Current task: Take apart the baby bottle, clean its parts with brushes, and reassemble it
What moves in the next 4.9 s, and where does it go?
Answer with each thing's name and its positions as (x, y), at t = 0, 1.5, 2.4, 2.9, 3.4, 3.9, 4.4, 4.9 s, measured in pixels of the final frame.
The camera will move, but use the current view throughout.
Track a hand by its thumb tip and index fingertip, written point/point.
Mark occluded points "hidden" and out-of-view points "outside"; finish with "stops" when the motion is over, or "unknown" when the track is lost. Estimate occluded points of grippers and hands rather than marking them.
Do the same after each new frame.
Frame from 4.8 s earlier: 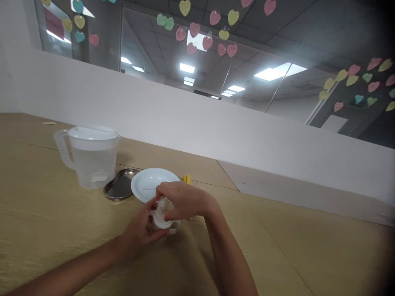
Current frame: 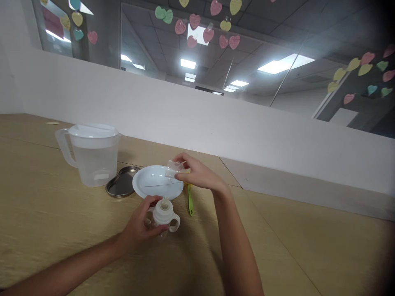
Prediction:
clear bottle cap: (174, 169) (157, 179) stops
white screw collar ring: (164, 212) (161, 212) (161, 210) (161, 209) (161, 208) (164, 208) (165, 205) (165, 190)
silicone bottle nipple: (165, 203) (164, 203) hidden hidden (164, 200) (165, 198) (167, 197) (169, 180)
left hand: (164, 224)/(161, 199) (164, 220)/(161, 198) (163, 217)/(159, 196) stops
right hand: (176, 176)/(172, 163) (165, 210)/(163, 203) (162, 212)/(166, 202) (165, 209)/(165, 201) (167, 210)/(163, 202) (161, 205)/(164, 195) (172, 191)/(163, 198) (174, 179)/(166, 180)

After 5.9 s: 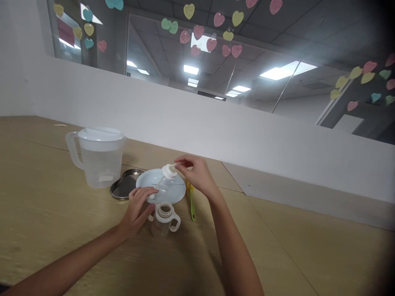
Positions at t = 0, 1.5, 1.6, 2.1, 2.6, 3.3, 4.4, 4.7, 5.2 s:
white screw collar ring: (169, 172) (149, 194) (149, 194) (146, 195) (146, 195) (149, 190) (165, 188) (165, 189) (165, 195)
silicone bottle nipple: (175, 168) (154, 190) (153, 191) hidden hidden (173, 183) hidden hidden hidden
left hand: (153, 203)/(158, 193) (153, 202)/(151, 183) (152, 200)/(152, 184) (150, 198)/(150, 187) (149, 199)/(149, 187) (150, 196)/(149, 182) (150, 197)/(149, 181) (119, 170)/(109, 159) unknown
right hand: (177, 165)/(173, 163) (155, 191)/(158, 189) (152, 194)/(153, 190) (152, 194)/(151, 193) (152, 191)/(148, 190) (176, 186)/(171, 182) (163, 193)/(166, 182) (162, 193)/(171, 183) (159, 198)/(170, 189)

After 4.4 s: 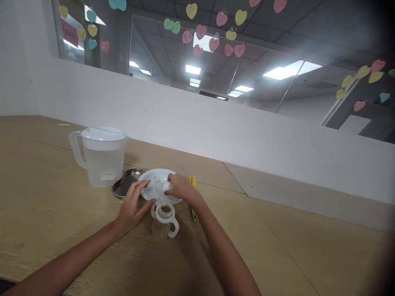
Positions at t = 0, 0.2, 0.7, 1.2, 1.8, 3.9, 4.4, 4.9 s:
translucent water pitcher with lid: (104, 157) (104, 157) (104, 156) (104, 155) (142, 160) (103, 157) stops
yellow sponge brush with green handle: (193, 185) (193, 185) (193, 185) (193, 185) (193, 185) (193, 185) (193, 185) (195, 195)
left hand: (152, 197)/(150, 181) (121, 170)/(112, 158) unknown
right hand: (165, 193)/(167, 182) (163, 193)/(172, 183) (160, 198)/(171, 189) (165, 185)/(175, 184) (176, 165)/(175, 169) (187, 166)/(184, 168) (203, 185)/(202, 185) (192, 197)/(196, 199)

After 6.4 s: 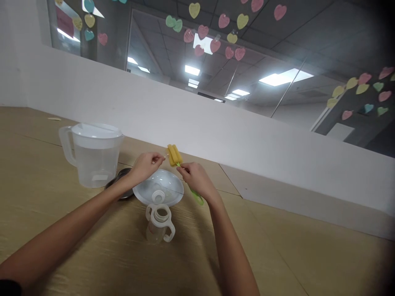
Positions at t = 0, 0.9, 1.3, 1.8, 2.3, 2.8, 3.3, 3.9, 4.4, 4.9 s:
clear bottle cap: (158, 184) (158, 184) (158, 184) (158, 184) (158, 184) (158, 171) (162, 160) (156, 156) (135, 163) hidden
bottle straw with white weight: (164, 160) (165, 160) (153, 155) (120, 185) hidden hidden hidden (119, 186) stops
yellow sponge brush with green handle: (180, 166) (179, 167) (186, 164) (185, 166) (186, 168) (184, 167) (175, 170) (170, 165) (175, 163) (177, 166)
left hand: (164, 158)/(164, 163) (165, 157)/(163, 165) (152, 156)/(151, 155) (127, 174)/(129, 173) (145, 174)/(143, 175) (163, 173)/(160, 174) (162, 164)/(172, 149) (161, 153)/(164, 148) (132, 164)/(142, 158) unknown
right hand: (178, 168)/(180, 178) (176, 171)/(180, 179) (182, 167)/(187, 178) (183, 168)/(187, 179) (183, 169)/(186, 180) (184, 168)/(185, 180) (175, 174)/(178, 182) (172, 169)/(174, 171) (179, 167)/(180, 166) (180, 168)/(180, 169)

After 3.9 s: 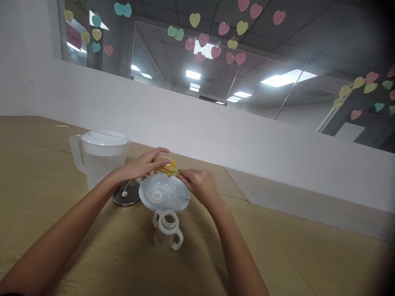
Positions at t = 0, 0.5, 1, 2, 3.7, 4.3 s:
clear bottle cap: (162, 163) (140, 169) hidden hidden hidden (136, 180)
white screw collar ring: (157, 197) (157, 197) (157, 197) (169, 161) hidden (134, 190)
yellow sponge brush with green handle: (176, 172) (182, 170) (184, 172) (183, 172) (189, 166) (190, 171)
left hand: (167, 160)/(169, 154) (137, 169)/(147, 163) unknown
right hand: (177, 175)/(179, 177) (184, 173)/(184, 171) (186, 174)/(185, 175) (185, 176)/(184, 180) (191, 170)/(189, 169) (192, 174)/(191, 174)

